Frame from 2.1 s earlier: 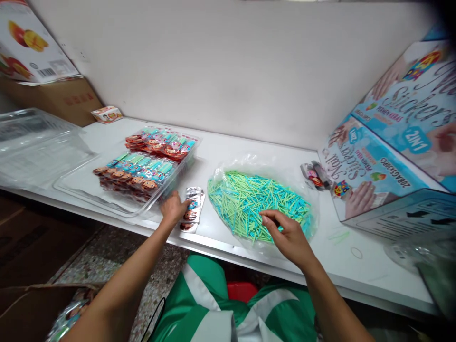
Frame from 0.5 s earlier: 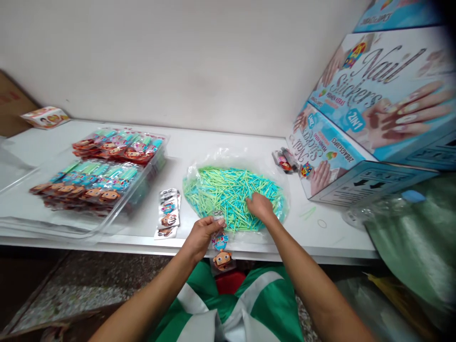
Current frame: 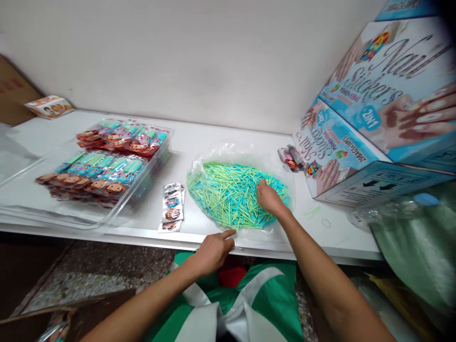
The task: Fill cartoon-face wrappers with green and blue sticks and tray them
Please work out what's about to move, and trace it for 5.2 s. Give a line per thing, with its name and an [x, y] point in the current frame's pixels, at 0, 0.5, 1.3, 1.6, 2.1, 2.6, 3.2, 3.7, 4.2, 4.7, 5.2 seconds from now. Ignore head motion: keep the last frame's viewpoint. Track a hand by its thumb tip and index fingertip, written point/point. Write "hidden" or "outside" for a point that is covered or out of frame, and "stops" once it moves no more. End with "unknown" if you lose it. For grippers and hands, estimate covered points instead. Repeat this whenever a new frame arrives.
cartoon-face wrapper: [224, 238] [225, 232] [228, 237] [230, 238] [230, 237] [230, 237] [229, 237] [244, 244] [229, 231] [228, 223] [226, 225]
bunch of green and blue sticks: hidden hidden hidden hidden hidden [269, 186] [340, 182] [270, 196] [259, 203] [257, 202] [245, 212]
left hand: [230, 248]/[234, 252] [225, 234]/[235, 234] [226, 237]/[234, 239] [226, 238]/[234, 240] [226, 238]/[233, 240] [226, 238]/[233, 240] [227, 237]/[233, 240] [240, 242]/[250, 243] [245, 221]/[241, 223] [239, 209]/[236, 214] [240, 213]/[238, 221]
right hand: [257, 187]/[258, 187] [255, 215]/[247, 203] [250, 191]/[255, 197] [236, 199]/[248, 193] [258, 174]/[260, 179] [263, 186]/[266, 192] [324, 187]/[324, 193] [276, 179]/[272, 190] [254, 199]/[252, 213] [252, 209]/[255, 213] [246, 216]/[250, 220]

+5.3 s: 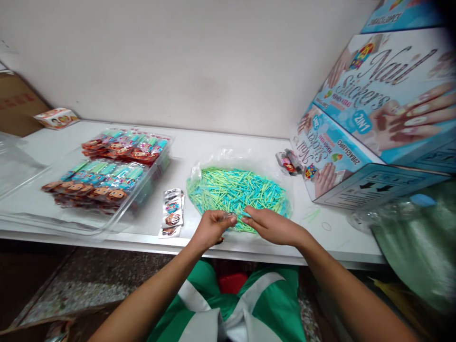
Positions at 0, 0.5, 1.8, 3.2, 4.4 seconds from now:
cartoon-face wrapper: [224, 229] [226, 226] [230, 250] [231, 257] [212, 259]
bunch of green and blue sticks: [242, 216] [240, 220] [234, 216] [237, 228] [218, 230]
left hand: [238, 217]/[232, 228] [232, 220]/[232, 223] [240, 222]/[240, 227] [243, 227]/[244, 235] [222, 228]/[224, 235]
right hand: [243, 221]/[249, 224] [242, 227]/[248, 228] [242, 213]/[242, 216] [243, 215]/[241, 218] [243, 205]/[242, 207]

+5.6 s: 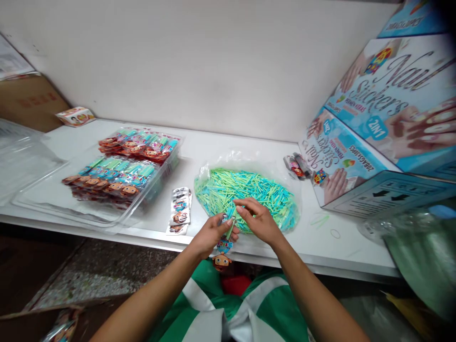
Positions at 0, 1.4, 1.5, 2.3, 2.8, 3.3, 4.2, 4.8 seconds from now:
cartoon-face wrapper: [225, 245] [113, 170] [118, 171] [112, 172] stops
cartoon-face wrapper: hidden [176, 207] [176, 207] [181, 206] [203, 223] [223, 240] [213, 240] [221, 192]
left hand: [234, 220]/[234, 222] [124, 168]/[116, 158] [128, 171]/[122, 162] [180, 200]/[170, 197] [204, 209]/[197, 201] [230, 219]/[229, 219] [220, 218]/[223, 220] [225, 187]/[225, 188]
right hand: [238, 211]/[234, 205] [259, 202]/[259, 190] [257, 202]/[257, 191] [250, 213]/[246, 206] [229, 222]/[228, 215] [232, 229]/[233, 236] [242, 184]/[245, 184] [252, 185]/[251, 186]

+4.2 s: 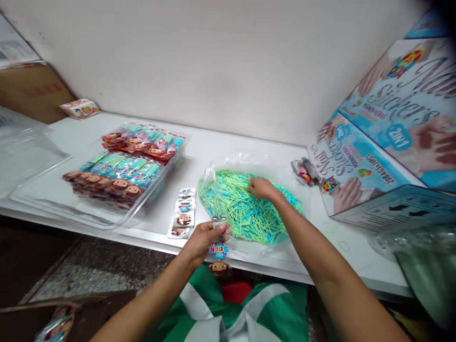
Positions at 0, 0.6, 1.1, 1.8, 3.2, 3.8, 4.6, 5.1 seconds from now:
cartoon-face wrapper: [219, 251] [231, 201] [253, 193] hidden [240, 222] [243, 238] [245, 265] [250, 266]
bunch of mostly green sticks: hidden [261, 192] [268, 202] [252, 214] [252, 217] [251, 224] [249, 225] [252, 227]
left hand: [227, 226]/[229, 228] [234, 194]/[233, 194] [251, 180]/[251, 179] unknown
right hand: [248, 188]/[251, 188] [260, 191]/[258, 191] [276, 191]/[266, 195] [254, 219]/[253, 222] [255, 226]/[252, 224] [255, 225]/[246, 213] [257, 221]/[254, 219] [262, 223]/[258, 221]

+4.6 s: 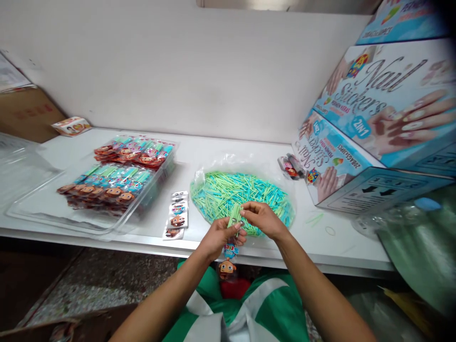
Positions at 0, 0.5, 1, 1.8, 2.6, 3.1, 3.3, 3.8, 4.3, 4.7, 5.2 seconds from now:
cartoon-face wrapper: [230, 251] [235, 252] [238, 254] [239, 254] [238, 256] [237, 256] [237, 255] [233, 251] [230, 245] [223, 234] [219, 219]
bunch of mostly green sticks: [234, 217] [239, 218] [241, 220] [242, 220] [242, 227] [243, 227] [242, 226] [243, 226] [237, 221] [227, 212] [219, 213]
left hand: [242, 225]/[242, 227] [245, 225]/[245, 229] [247, 226]/[248, 232] [247, 227]/[249, 233] [247, 228]/[248, 234] [247, 229]/[249, 233] [246, 228]/[249, 232] [246, 230]/[247, 232] [243, 228]/[246, 227] [232, 218]/[235, 215] [227, 223]/[226, 204]
right hand: [242, 212]/[240, 212] [245, 214]/[243, 213] [246, 215]/[245, 210] [245, 214]/[242, 215] [244, 215]/[242, 214] [247, 218]/[245, 218] [246, 218]/[243, 217] [244, 211]/[239, 213] [242, 207]/[234, 206] [258, 194]/[252, 194] [238, 206]/[236, 207]

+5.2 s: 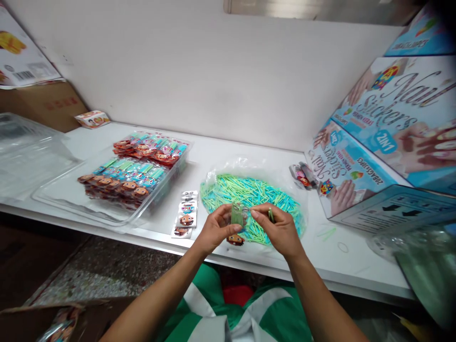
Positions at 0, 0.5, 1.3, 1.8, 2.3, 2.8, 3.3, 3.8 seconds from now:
cartoon-face wrapper: [237, 224] [234, 223] [156, 185] [126, 170] stops
cartoon-face wrapper: [187, 211] [187, 211] [187, 211] [187, 211] [186, 207] [186, 203] [235, 248] [232, 248]
bunch of mostly green sticks: [237, 218] [234, 219] [160, 179] [131, 164] stops
left hand: [242, 228]/[240, 209] [235, 225]/[235, 221] unknown
right hand: [254, 213]/[252, 213] [249, 212]/[245, 210] [259, 210]/[257, 209] [261, 212]/[255, 216] [269, 218]/[264, 221] [257, 221]/[251, 222] [239, 235]/[246, 245] [236, 187]/[238, 186]

